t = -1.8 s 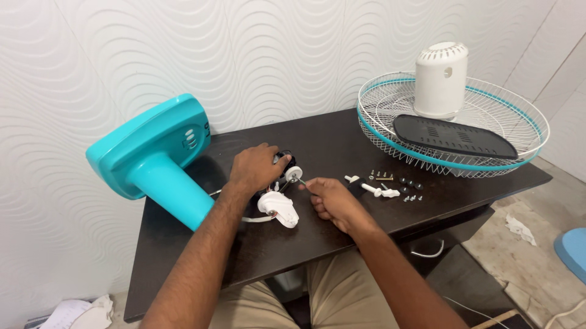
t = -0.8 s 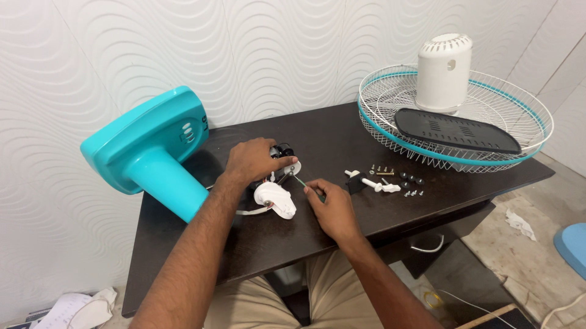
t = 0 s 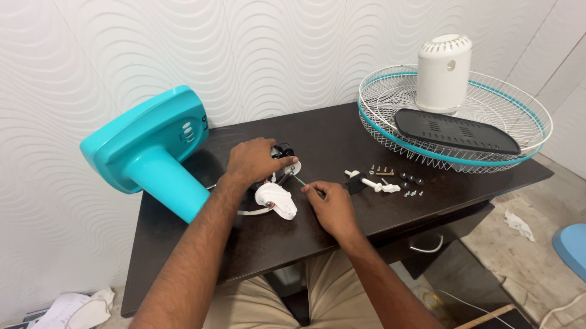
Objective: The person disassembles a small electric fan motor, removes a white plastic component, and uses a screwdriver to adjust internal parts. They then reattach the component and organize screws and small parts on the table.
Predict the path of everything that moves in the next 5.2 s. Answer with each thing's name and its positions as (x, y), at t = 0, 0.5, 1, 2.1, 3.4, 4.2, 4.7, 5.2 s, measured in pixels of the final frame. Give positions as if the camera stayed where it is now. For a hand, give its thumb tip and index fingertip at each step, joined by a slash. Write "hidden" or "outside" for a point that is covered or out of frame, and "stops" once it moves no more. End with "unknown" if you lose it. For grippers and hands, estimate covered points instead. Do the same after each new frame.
green-handled screwdriver: (310, 187) (307, 189) (305, 182) (306, 180) (300, 181) (302, 191) (310, 186) (306, 185)

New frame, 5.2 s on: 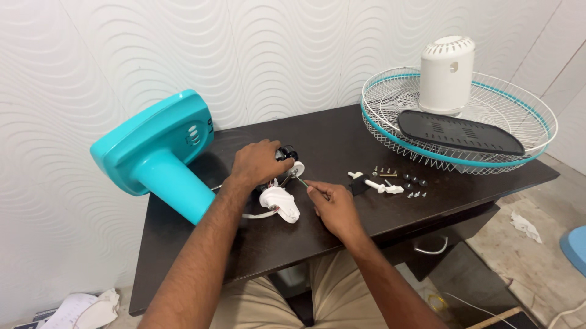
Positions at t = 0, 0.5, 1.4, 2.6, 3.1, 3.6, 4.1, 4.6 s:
left hand: (291, 163)/(277, 150) (293, 163)/(276, 146) (275, 156)/(274, 156) (286, 152)/(278, 152) (294, 161)/(278, 151) stops

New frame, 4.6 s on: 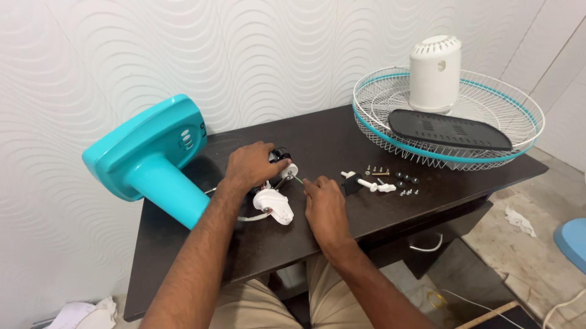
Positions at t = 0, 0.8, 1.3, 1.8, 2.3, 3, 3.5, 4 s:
left hand: (289, 163)/(272, 154) (290, 176)/(271, 148) (290, 175)/(271, 149) (290, 175)/(271, 149) (290, 160)/(273, 158) (284, 164)/(269, 158) stops
right hand: (306, 192)/(303, 180) (305, 179)/(299, 177) (303, 189)/(302, 177) (300, 184)/(303, 186) (304, 185)/(300, 186) (311, 191)/(304, 179) (306, 188)/(296, 180) (303, 187)/(293, 180)

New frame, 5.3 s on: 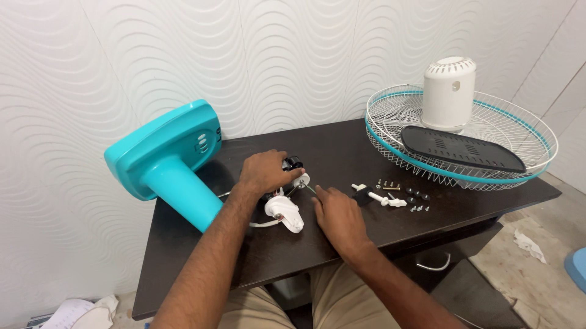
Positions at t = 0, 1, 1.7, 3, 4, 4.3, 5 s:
green-handled screwdriver: (313, 190) (312, 186) (315, 191) (317, 193) (327, 202) stops
right hand: (316, 201)/(318, 188) (318, 197)/(316, 184) (317, 188)/(319, 190) (313, 198)/(318, 191) (326, 207)/(327, 200) (324, 204)/(322, 198) (324, 206)/(323, 192)

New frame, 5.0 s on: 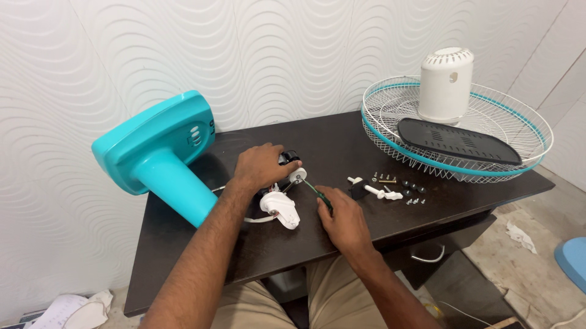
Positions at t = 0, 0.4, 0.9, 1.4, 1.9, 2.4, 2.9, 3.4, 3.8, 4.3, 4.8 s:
green-handled screwdriver: (320, 195) (320, 193) (320, 195) (314, 189) (310, 185) (315, 190) (311, 187) (308, 185) (312, 186) (308, 186) (312, 191)
right hand: (319, 201)/(318, 186) (319, 199)/(318, 186) (319, 200)/(318, 187) (318, 201)/(316, 185) (315, 199)/(314, 184) (309, 195)/(317, 185) (312, 186)/(312, 193) (310, 189)/(314, 191) (312, 187)/(316, 187) (309, 192)/(312, 190) (308, 190)/(313, 187)

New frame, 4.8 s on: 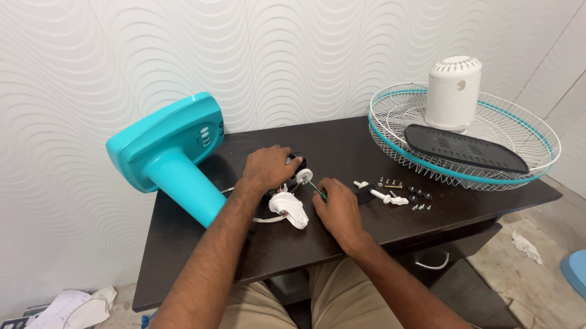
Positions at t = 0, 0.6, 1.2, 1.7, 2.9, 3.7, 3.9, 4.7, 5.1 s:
green-handled screwdriver: (320, 192) (317, 186) (312, 188) (313, 187) (308, 184) (313, 191) (321, 195) (310, 158) (313, 168)
left hand: (300, 160)/(287, 157) (299, 160)/(288, 156) (299, 161)/(288, 157) (298, 161)/(285, 158) (297, 162)/(286, 160) (299, 164)/(288, 158) (299, 167)/(288, 159) (221, 193)/(197, 173) (226, 203)/(195, 175)
right hand: (315, 191)/(320, 188) (317, 184)/(313, 193) (313, 193)/(317, 192) (313, 191)/(316, 190) (310, 189)/(313, 189) (310, 192)/(310, 193) (315, 193)/(317, 193) (294, 177)/(308, 164) (295, 190)/(318, 182)

